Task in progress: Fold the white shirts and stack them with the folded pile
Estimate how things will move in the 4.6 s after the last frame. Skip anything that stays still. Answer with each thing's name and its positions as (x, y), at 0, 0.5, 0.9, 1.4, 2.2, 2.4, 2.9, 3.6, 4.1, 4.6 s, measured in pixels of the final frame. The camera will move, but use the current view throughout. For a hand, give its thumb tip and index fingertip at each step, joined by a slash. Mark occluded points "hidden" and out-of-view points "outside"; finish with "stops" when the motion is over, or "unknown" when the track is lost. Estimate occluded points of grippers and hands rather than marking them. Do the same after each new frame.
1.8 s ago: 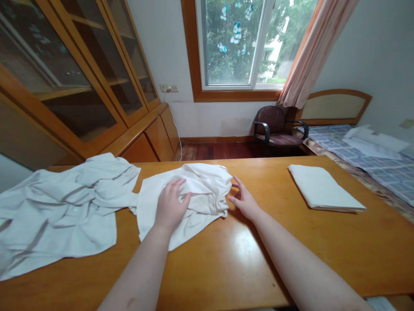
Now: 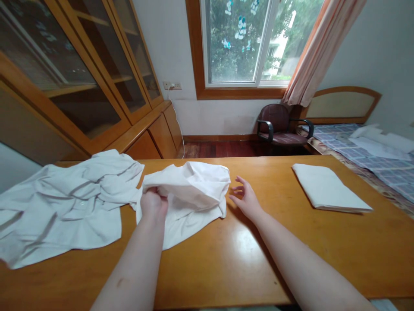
white button-up shirt: (186, 197) (182, 197) (185, 197) (194, 204) (210, 223) (210, 230) (215, 236) (217, 236) stops
left hand: (154, 181)/(153, 173) (178, 182)/(172, 174) (191, 188)/(189, 182) (149, 178)/(151, 169) (142, 181)/(109, 186) (186, 187)/(168, 169) (194, 195)/(200, 191) (198, 193)/(199, 190) (194, 200)/(199, 190) (199, 192)/(199, 188)
right hand: (230, 195)/(234, 180) (218, 233)/(207, 211) (216, 230)/(209, 211) (247, 181)/(255, 191) (237, 200)/(239, 199) (235, 210)/(226, 201) (228, 206)/(225, 195) (244, 182)/(243, 183) (230, 204)/(225, 193) (237, 188)/(234, 184)

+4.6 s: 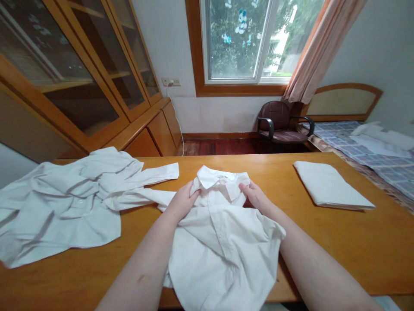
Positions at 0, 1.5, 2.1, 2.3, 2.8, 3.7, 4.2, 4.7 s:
white button-up shirt: (221, 235) (220, 230) (227, 226) (227, 226) (228, 225) (233, 213) (229, 211) (229, 212)
left hand: (200, 190)/(200, 186) (186, 181)/(184, 177) (182, 181)/(176, 170) (178, 182)/(174, 175) (192, 190)/(179, 172) (192, 191)/(182, 176) (189, 188)/(180, 175) unknown
right hand: (239, 186)/(236, 182) (238, 201)/(233, 197) (255, 174)/(254, 177) (248, 186)/(253, 189) (245, 190)/(244, 186) unknown

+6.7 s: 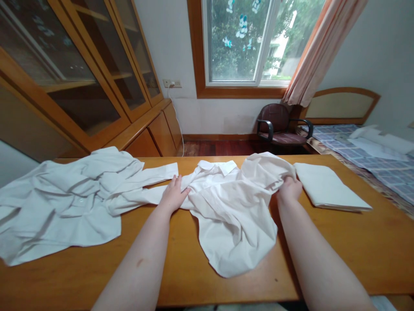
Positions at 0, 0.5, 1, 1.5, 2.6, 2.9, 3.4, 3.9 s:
white button-up shirt: (233, 207) (233, 208) (233, 204) (233, 203) (234, 188) (233, 188) (232, 188) (229, 190)
left hand: (189, 188)/(180, 176) (189, 188)/(180, 176) (188, 187)/(179, 176) (187, 185)/(179, 173) (189, 187)/(187, 193) (199, 198)/(199, 184) (199, 190)/(202, 191) (187, 195)/(187, 195)
right hand: (284, 176)/(280, 173) (268, 176)/(263, 171) (256, 182)/(260, 184) (248, 183)/(244, 182) (245, 188)/(251, 179) (244, 188)/(250, 178) (245, 187)/(249, 178) (247, 184)/(250, 178)

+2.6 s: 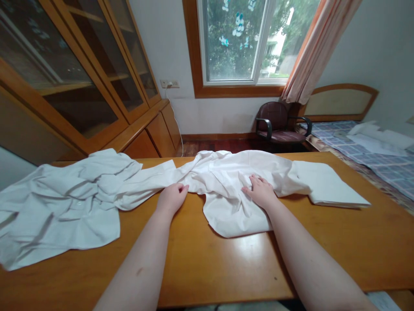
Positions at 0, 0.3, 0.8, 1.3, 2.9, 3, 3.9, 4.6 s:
white button-up shirt: (233, 187) (233, 187) (231, 188) (228, 190) (220, 200) (220, 200) (216, 205) (216, 210)
left hand: (188, 187)/(186, 193) (198, 198)/(198, 184) (198, 190)/(201, 191) (186, 195)/(185, 195) (182, 199)/(175, 212) (182, 194)/(176, 206) (190, 212)/(188, 184) (189, 215)/(189, 187)
right hand: (244, 187)/(250, 178) (243, 187)/(249, 177) (244, 186)/(248, 177) (246, 183)/(249, 177) (244, 186)/(249, 177) (243, 186)/(250, 177) (242, 196)/(248, 174) (243, 196)/(249, 181)

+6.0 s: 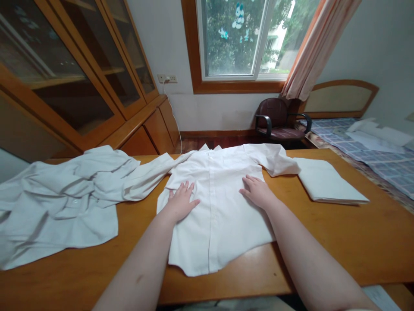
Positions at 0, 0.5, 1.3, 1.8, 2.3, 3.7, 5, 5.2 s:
white button-up shirt: (215, 204) (215, 205) (217, 209) (216, 210) (217, 209) (219, 211) stops
left hand: (198, 199)/(193, 184) (198, 202)/(193, 183) (197, 215)/(193, 188) (174, 185)/(164, 183) (183, 192)/(175, 185) (192, 196)/(180, 178) (185, 207)/(182, 189) (178, 235)/(177, 212)
right hand: (241, 189)/(243, 178) (242, 192)/(245, 180) (244, 189)/(246, 183) (244, 189)/(247, 184) (244, 189)/(247, 184) (267, 190)/(272, 185) (286, 231)/(295, 240) (285, 228)/(295, 242)

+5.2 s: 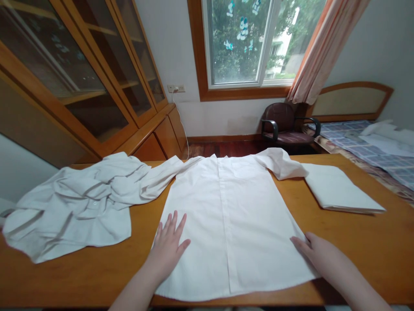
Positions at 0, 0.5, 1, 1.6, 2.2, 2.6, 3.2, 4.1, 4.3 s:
white button-up shirt: (226, 219) (226, 220) (225, 219) (225, 226) (226, 225) (226, 226) (224, 232) (224, 230) (224, 228)
left hand: (187, 238)/(186, 216) (186, 242)/(184, 220) (185, 241)/(184, 220) (186, 247)/(184, 230) (226, 192)/(219, 177) (225, 195)/(219, 182) unknown
right hand: (294, 236)/(305, 250) (266, 207)/(270, 202) (236, 191)/(241, 176) unknown

